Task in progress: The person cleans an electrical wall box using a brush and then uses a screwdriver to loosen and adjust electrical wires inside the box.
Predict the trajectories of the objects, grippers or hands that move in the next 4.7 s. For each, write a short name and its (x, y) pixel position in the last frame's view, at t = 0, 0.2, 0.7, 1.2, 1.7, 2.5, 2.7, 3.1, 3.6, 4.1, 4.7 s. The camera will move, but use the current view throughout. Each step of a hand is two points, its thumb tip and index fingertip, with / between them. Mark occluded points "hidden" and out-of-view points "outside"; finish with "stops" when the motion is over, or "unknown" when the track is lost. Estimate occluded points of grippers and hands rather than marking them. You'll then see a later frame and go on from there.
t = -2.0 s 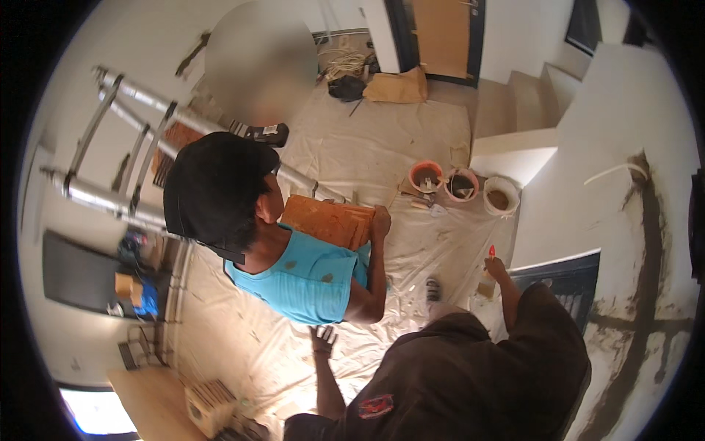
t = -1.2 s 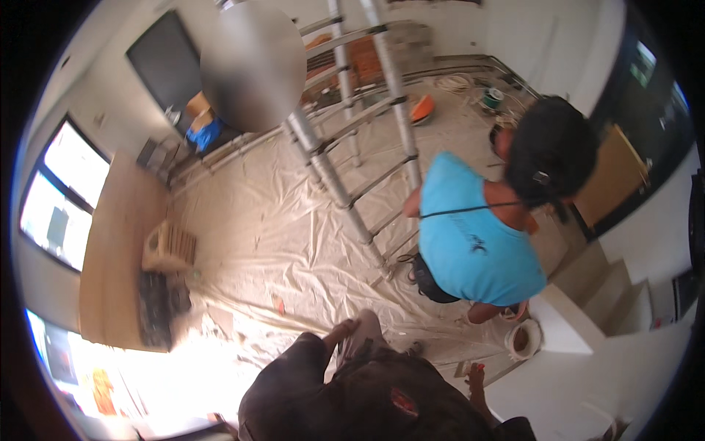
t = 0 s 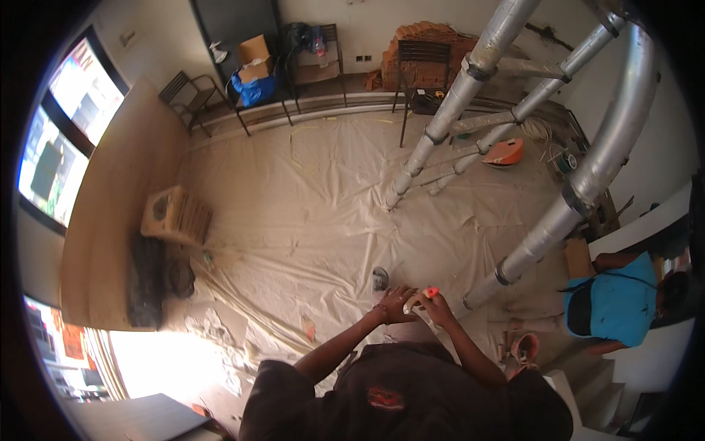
paintbrush with red-tipped handle: (416, 300) (378, 258) (296, 183) (375, 125) (432, 112) (426, 102) (425, 103) (425, 103) (425, 103) hidden hidden
long metal screwdriver: hidden hidden hidden hidden hidden hidden hidden (409, 85) (397, 89) (357, 136) (293, 232)
left hand: (415, 314)/(411, 291) (380, 268)/(372, 260) (298, 173)/(309, 175) (317, 108)/(327, 113) (366, 75)/(371, 82) (398, 104)/(398, 105) (395, 105)/(393, 103) (410, 87)/(407, 87) (402, 88)/(400, 91) (352, 136)/(352, 137) (294, 238)/(294, 240)
right hand: (421, 297)/(419, 298) (382, 246)/(382, 249) (299, 167)/(303, 171) (380, 126)/(380, 132) (427, 115)/(427, 122) (427, 108)/(431, 109) (431, 119)/(434, 123) (384, 148)/(385, 155) (323, 151)/(325, 160) (285, 173)/(282, 178) (274, 226)/(285, 236)

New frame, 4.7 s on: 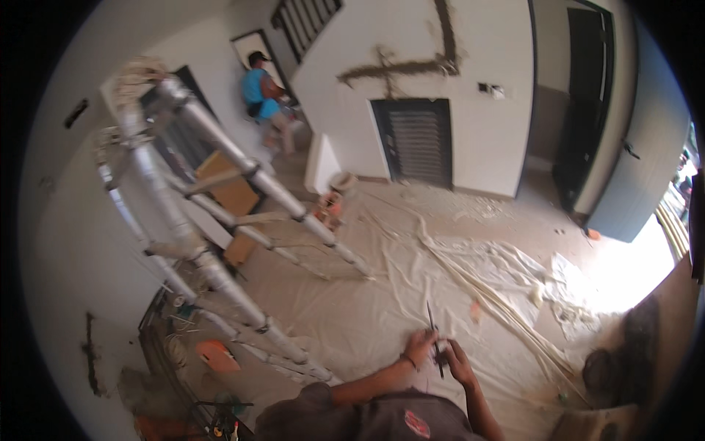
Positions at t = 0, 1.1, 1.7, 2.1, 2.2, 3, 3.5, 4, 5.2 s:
long metal screwdriver: (435, 340) (471, 142) (479, 100) (476, 100) (477, 100) (483, 99) (486, 101) stops
left hand: (436, 333)/(438, 335) (454, 131)/(455, 136) (478, 100)/(483, 105) (476, 101)/(479, 105) (476, 101)/(479, 105) (483, 100)/(486, 103) stops
right hand: (451, 346)/(445, 340) (478, 143)/(475, 140) (480, 100)/(481, 99) (476, 101)/(477, 100) (476, 101)/(478, 100) (484, 99)/(485, 98) (485, 101)/(486, 99) (484, 100)/(485, 99) (490, 104)/(489, 101)

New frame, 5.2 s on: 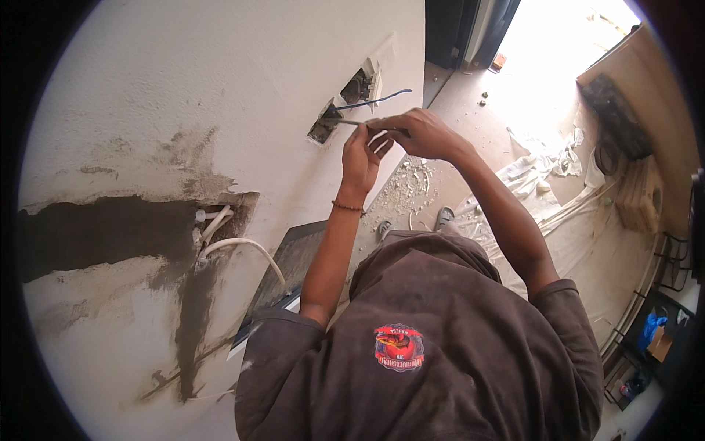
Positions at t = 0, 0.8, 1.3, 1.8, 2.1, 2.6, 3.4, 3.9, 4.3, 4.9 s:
long metal screwdriver: (369, 126) (371, 136) (354, 101) (342, 109) (345, 113) (342, 104) (331, 117) (356, 119) (414, 157) (471, 179)
left hand: (360, 128)/(375, 123) (366, 166)/(383, 160) (366, 205)/(382, 203) (369, 204)/(385, 204) (373, 206)/(387, 205) (373, 208)/(387, 207) (378, 211)/(390, 211) (378, 211)/(388, 211) (376, 230)/(378, 233) (329, 116)/(331, 116)
right hand: (395, 135)/(374, 128) (369, 136)/(367, 130) (344, 110)/(349, 109) (330, 112)/(340, 110) (332, 118)/(344, 119) (332, 117)/(342, 120) (325, 122)/(328, 124) (344, 124)/(345, 124) (418, 154)/(410, 156) (486, 179)/(471, 177)

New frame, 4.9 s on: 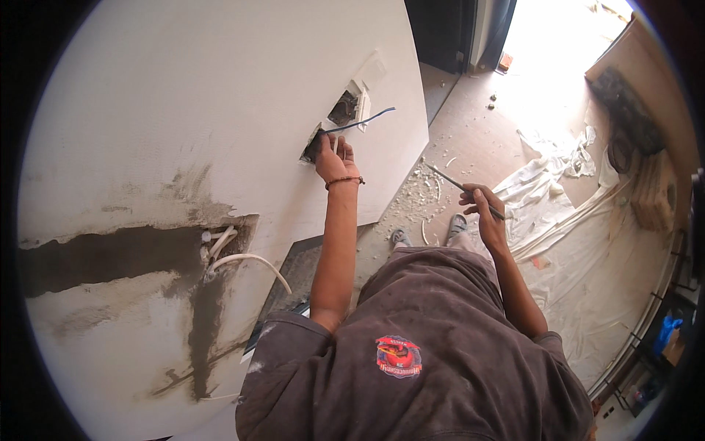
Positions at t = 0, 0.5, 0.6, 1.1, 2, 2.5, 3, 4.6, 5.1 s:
long metal screwdriver: (464, 190) (439, 189) (431, 191) (389, 203) (343, 185) (342, 186) (343, 184) (356, 185) (364, 187)
left hand: (323, 135)/(326, 134) (389, 178)/(396, 175) (390, 180)/(397, 178) (365, 193)/(369, 186) (324, 172)/(327, 174) (323, 173)/(326, 175) (326, 174)/(327, 176) (336, 171)/(343, 165) (343, 168)/(349, 168)
right hand: (478, 190)/(464, 188) (454, 199)/(441, 190) (446, 206)/(433, 191) (424, 228)/(403, 201) (364, 190)/(348, 188) (364, 191)/(347, 189) (366, 189)/(348, 190) (377, 197)/(371, 204) (390, 194)/(380, 206)

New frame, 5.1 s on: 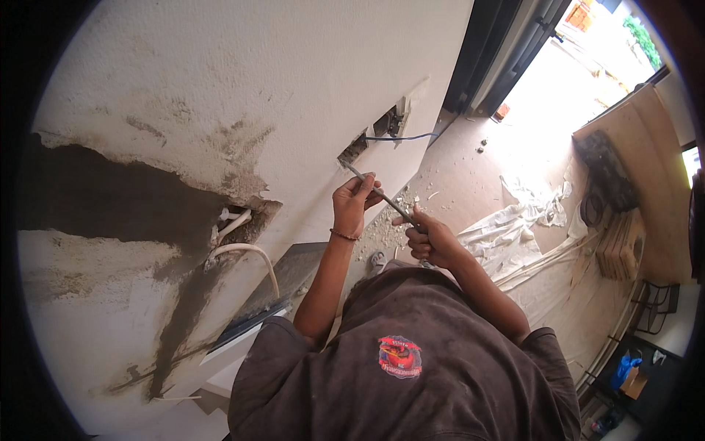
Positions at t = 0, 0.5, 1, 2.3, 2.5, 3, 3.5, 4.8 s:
long metal screwdriver: (388, 200) (387, 198) (389, 195) (388, 192) (386, 195) (384, 193) (407, 200) (433, 203)
left hand: (370, 177)/(375, 179) (367, 178)/(375, 173) (371, 178)/(378, 176) (354, 173)/(355, 163) (348, 167)/(349, 162) (346, 165)/(349, 160) (345, 163)/(350, 159) (364, 180)/(376, 178)
right hand: (413, 211)/(401, 221) (415, 214)/(403, 223) (422, 211)/(411, 219) (421, 211)/(417, 219) (412, 221)/(412, 226) (409, 217)/(409, 218) (429, 227)/(429, 223) (455, 225)/(445, 227)

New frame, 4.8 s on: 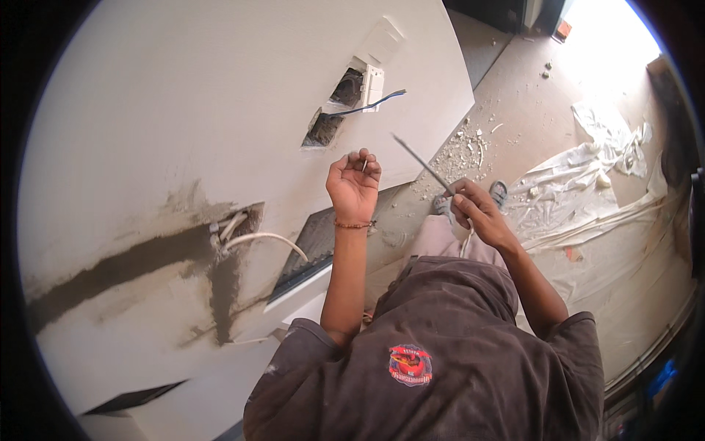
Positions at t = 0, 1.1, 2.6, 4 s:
long metal screwdriver: (430, 171) (354, 158) (367, 151) (373, 144)
left hand: (343, 157)/(355, 152) (339, 132)/(352, 141) (345, 131)/(364, 139) (349, 125)/(364, 132)
right hand: (457, 197)/(447, 198) (368, 181)/(364, 171) (388, 180)/(383, 163) (396, 161)/(383, 164)

